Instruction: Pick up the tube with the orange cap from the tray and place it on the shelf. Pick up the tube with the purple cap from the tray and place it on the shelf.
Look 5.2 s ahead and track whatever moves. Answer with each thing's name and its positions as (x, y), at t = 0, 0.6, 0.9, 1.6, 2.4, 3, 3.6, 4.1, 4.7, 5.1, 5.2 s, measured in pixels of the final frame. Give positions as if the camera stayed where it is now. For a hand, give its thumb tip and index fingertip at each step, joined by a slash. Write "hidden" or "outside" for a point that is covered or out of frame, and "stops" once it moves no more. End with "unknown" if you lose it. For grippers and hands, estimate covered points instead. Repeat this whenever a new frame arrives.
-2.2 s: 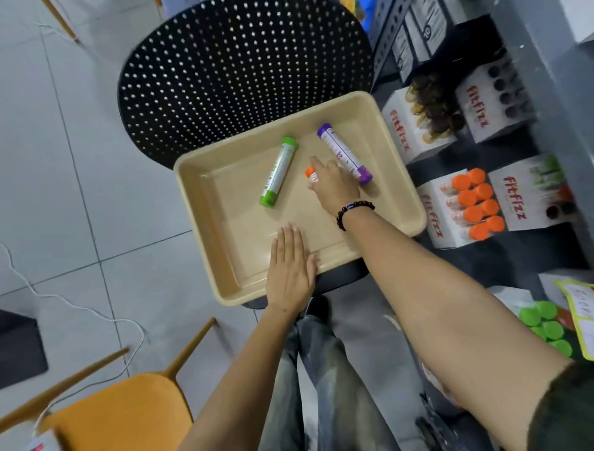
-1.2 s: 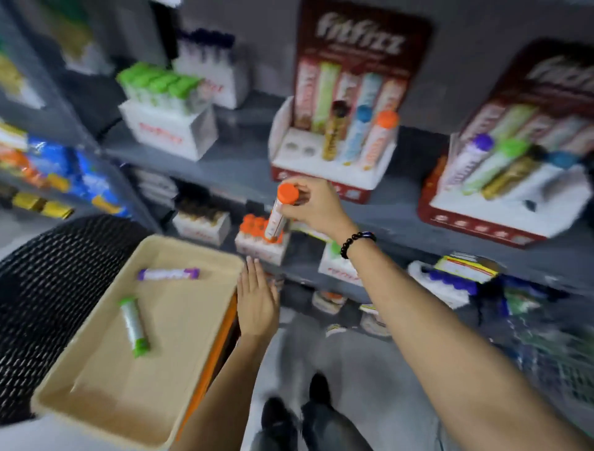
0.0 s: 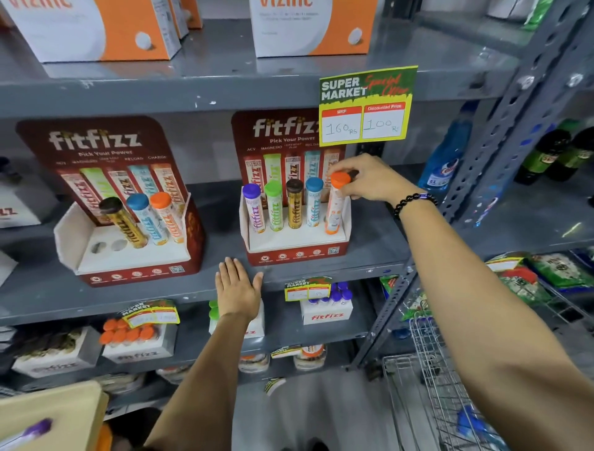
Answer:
white tube with purple cap: (17, 439) (17, 439) (17, 439) (17, 439) (17, 439) outside (20, 432) (2, 336) (75, 218) stops
left hand: (258, 271)/(234, 257) (259, 271)/(235, 256) (259, 271)/(235, 257) (254, 276)/(232, 259) outside outside outside (36, 406)/(19, 420) (80, 292)/(64, 281) (97, 293)/(67, 281) (98, 293)/(68, 281)
right hand: (340, 193)/(326, 176) (343, 178)/(335, 172) (339, 179)/(330, 167) (313, 173)/(303, 154) outside outside outside outside (50, 209)/(35, 192) (65, 195)/(31, 202) (63, 196)/(33, 206)

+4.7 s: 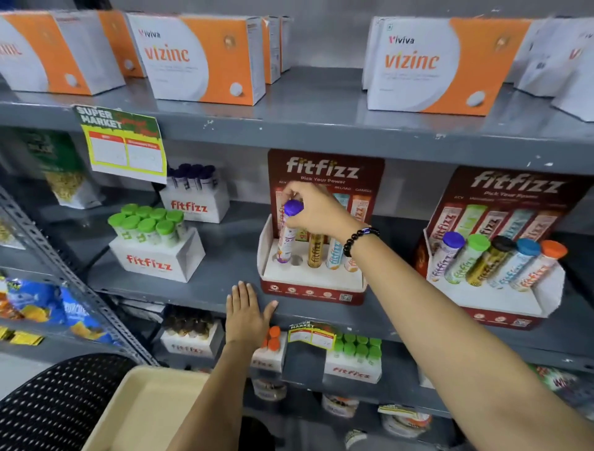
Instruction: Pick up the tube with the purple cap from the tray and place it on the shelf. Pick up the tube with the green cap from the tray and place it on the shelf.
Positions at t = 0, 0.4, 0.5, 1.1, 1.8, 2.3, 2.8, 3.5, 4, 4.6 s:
white tube with purple cap: (289, 232) (284, 230) (284, 231) (278, 234) (278, 235) stops
white tube with green cap: outside outside outside outside outside outside outside outside outside (117, 383)
left hand: (275, 299)/(245, 281) (272, 300)/(247, 281) (272, 300)/(246, 281) (271, 300)/(247, 281) (272, 300)/(247, 280) (271, 300)/(248, 280) (185, 372)/(153, 362) outside outside (184, 439)/(162, 449)
right hand: (289, 223)/(282, 207) (294, 211)/(274, 214) (291, 212)/(272, 217) (280, 220)/(263, 206) (283, 219)/(266, 200) (272, 225)/(263, 203) (146, 289)/(148, 288) outside outside (139, 356)/(123, 342)

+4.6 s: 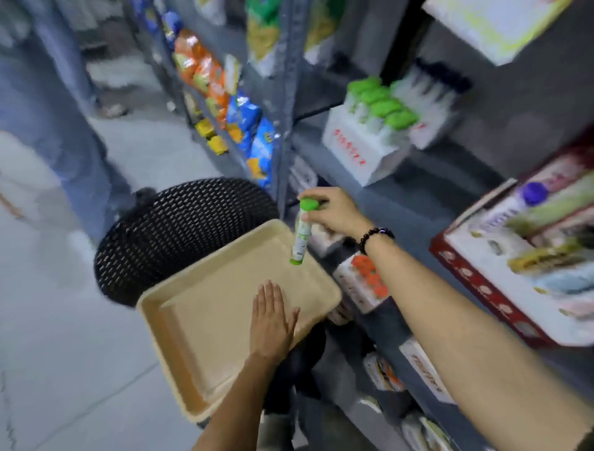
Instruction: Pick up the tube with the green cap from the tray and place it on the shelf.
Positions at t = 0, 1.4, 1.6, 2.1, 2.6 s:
white tube with green cap: (303, 232) (569, 225) (565, 228) (558, 229) (550, 232)
left hand: (296, 302)/(274, 292) (435, 255)/(423, 224) stops
right hand: (305, 219)/(300, 200) (573, 214)/(567, 188) (571, 218)/(574, 184) (564, 221)/(556, 188) (544, 228)/(550, 198)

